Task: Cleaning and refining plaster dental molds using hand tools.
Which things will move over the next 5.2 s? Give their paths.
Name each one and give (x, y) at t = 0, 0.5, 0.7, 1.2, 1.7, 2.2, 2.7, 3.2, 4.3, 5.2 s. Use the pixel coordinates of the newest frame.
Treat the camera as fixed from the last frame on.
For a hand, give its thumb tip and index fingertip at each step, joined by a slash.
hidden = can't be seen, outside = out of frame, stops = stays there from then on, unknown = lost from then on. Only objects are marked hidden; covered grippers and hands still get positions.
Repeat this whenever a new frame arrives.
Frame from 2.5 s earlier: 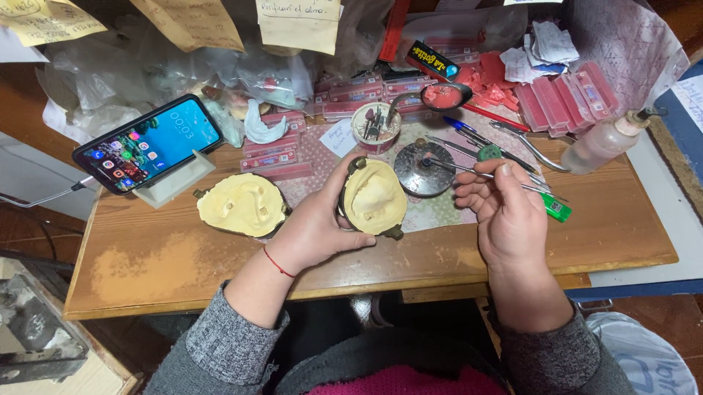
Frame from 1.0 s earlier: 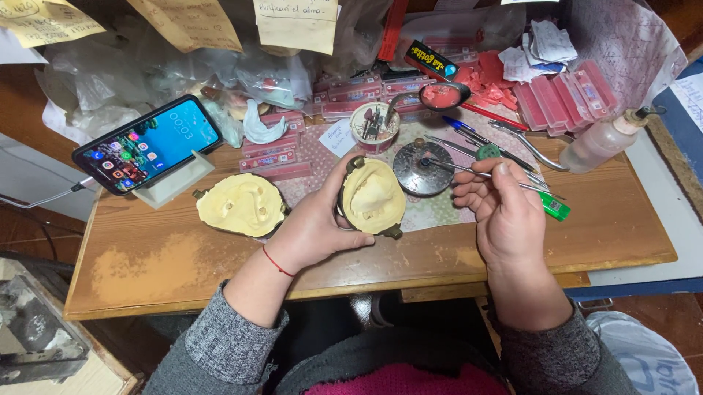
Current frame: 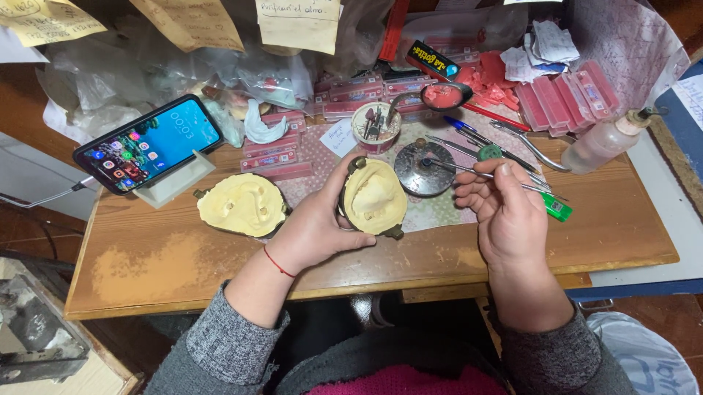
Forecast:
thin metal dental carving tool: (494, 178) (495, 177) (495, 177) (454, 247) (448, 248) (439, 246) (434, 217) (432, 227) (437, 187) (451, 220)
right hand: (508, 165)/(482, 167) (508, 165)/(483, 166) (511, 164)/(485, 165) (453, 242)/(440, 239) (444, 242)/(431, 239) (427, 235)/(419, 236) (410, 211)/(415, 219) (406, 212)/(404, 219) (415, 182)/(416, 196) (429, 216)/(417, 213)

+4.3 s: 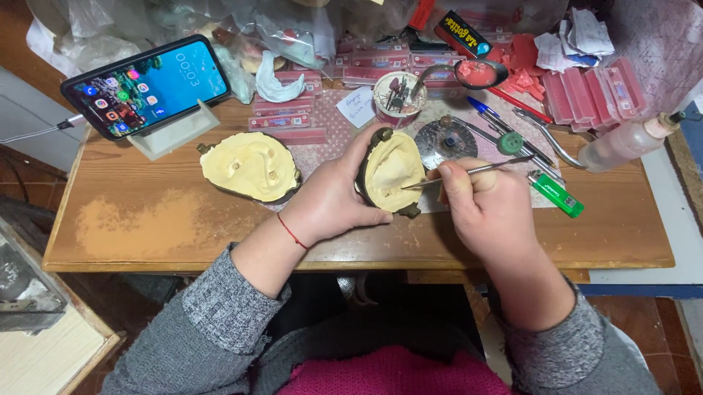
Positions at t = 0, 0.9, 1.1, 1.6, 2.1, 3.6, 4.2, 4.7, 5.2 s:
thin metal dental carving tool: (467, 172) (476, 208) (473, 221) (471, 235) (485, 238) (524, 171) stops
left hand: (389, 221)/(382, 118) (388, 223)/(387, 124) (388, 224)/(387, 125) (385, 226)/(395, 129) (384, 228)/(399, 133) (384, 224)/(392, 129) stops
right hand: (446, 164)/(441, 180) (454, 202)/(441, 198) (454, 219)/(436, 206) (453, 237)/(433, 220) (461, 236)/(443, 226) (536, 159)/(516, 156) (541, 156)/(513, 154) (546, 156)/(517, 154) (547, 156)/(517, 155)

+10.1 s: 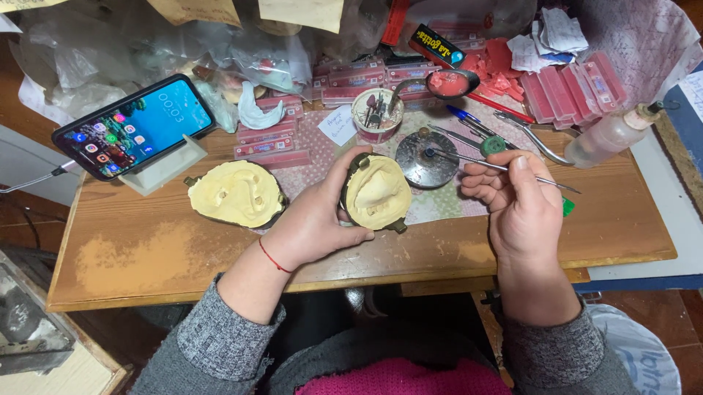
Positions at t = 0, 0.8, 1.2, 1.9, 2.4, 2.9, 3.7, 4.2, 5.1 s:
thin metal dental carving tool: (506, 169) (506, 170) (519, 194) (450, 240) (437, 235) (420, 205) (420, 218) (422, 196) (434, 207)
right hand: (524, 157)/(497, 157) (523, 157)/(495, 158) (528, 183)/(501, 183) (451, 236)/(436, 234) (421, 224)/(417, 226) (395, 197)/(409, 209) (404, 217)/(393, 214) (402, 196)/(410, 209) (406, 188)/(416, 208)

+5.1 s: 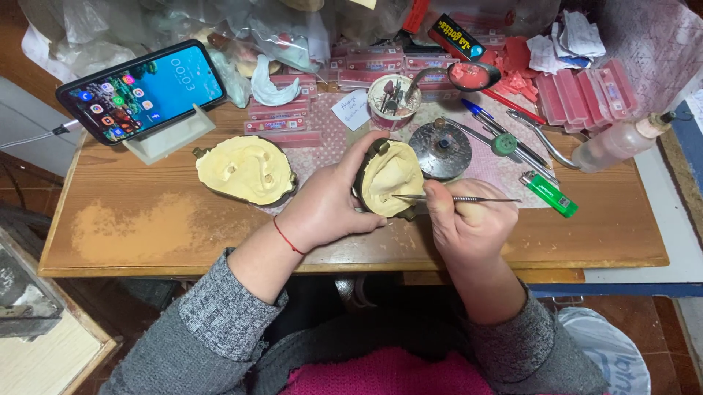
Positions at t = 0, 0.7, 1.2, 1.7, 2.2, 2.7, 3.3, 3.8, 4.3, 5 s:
thin metal dental carving tool: (456, 199) (464, 228) (465, 233) (468, 245) (527, 166) (528, 169) (530, 171) (520, 168) stops
left hand: (382, 224)/(382, 130) (379, 226)/(389, 136) (379, 226)/(391, 135) (377, 226)/(388, 134) (373, 224)/(381, 132) (381, 223)/(384, 135) (379, 221)/(386, 133) (381, 221)/(389, 132) (385, 221)/(393, 131) (387, 223)/(396, 133)
right hand: (430, 177)/(437, 198) (459, 228)/(435, 218) (462, 236)/(436, 225) (460, 239)/(444, 239) (534, 150)/(503, 151) (544, 155)/(506, 152) (543, 158)/(510, 153) (540, 160)/(510, 155) (536, 162)/(514, 157) (548, 158)/(513, 156)

